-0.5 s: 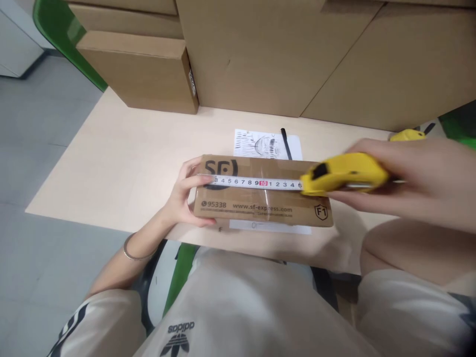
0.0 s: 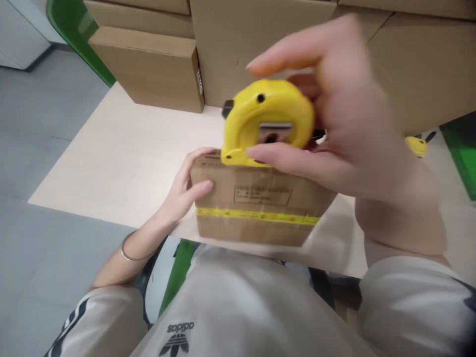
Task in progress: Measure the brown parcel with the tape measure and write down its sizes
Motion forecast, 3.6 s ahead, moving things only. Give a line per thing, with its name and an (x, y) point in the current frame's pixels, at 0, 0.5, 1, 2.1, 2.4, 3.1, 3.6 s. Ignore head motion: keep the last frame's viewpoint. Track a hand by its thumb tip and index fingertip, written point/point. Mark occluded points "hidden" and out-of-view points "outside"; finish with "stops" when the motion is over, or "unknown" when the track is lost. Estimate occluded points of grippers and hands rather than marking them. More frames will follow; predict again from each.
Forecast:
brown cardboard parcel with yellow tape: (258, 203) (248, 200) stops
yellow tape measure with black strap: (268, 122) (247, 200) stops
black pen: (293, 144) (293, 144) (290, 149) (327, 158) (327, 157) (333, 160) (329, 158)
left hand: (209, 184)/(211, 155) (216, 162)/(220, 160) stops
right hand: (244, 147)/(239, 101) (241, 197)/(243, 184) (289, 157)/(295, 165) (281, 169)/(294, 169) (283, 169)/(296, 169) stops

